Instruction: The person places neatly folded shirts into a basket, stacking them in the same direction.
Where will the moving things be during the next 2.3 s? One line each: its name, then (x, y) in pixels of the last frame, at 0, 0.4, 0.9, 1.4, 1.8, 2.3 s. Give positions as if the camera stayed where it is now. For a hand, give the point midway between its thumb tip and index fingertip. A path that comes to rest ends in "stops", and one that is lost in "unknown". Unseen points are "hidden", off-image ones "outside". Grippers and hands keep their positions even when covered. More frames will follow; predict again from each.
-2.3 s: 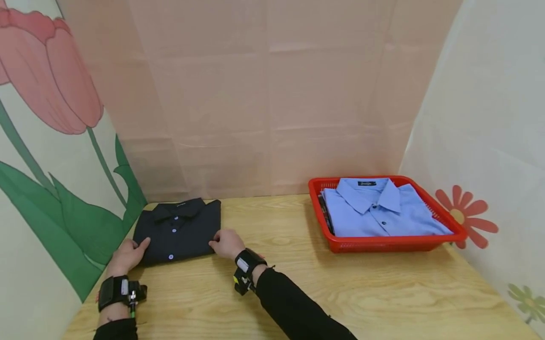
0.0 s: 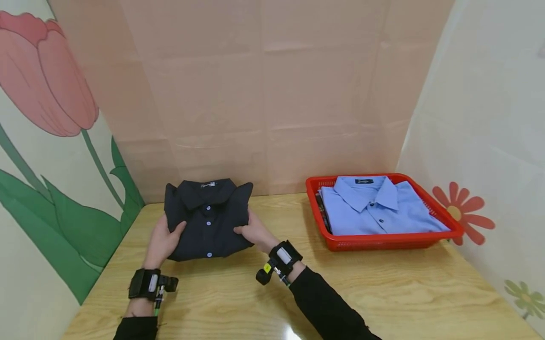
folded black collared shirt: (209, 220) (220, 215) (236, 212) (254, 211) (264, 210) hidden
left hand: (193, 214) (205, 212) (222, 209) (240, 205) (249, 204) unknown
right hand: (252, 214) (265, 210) (283, 209) (299, 210) (312, 213) unknown

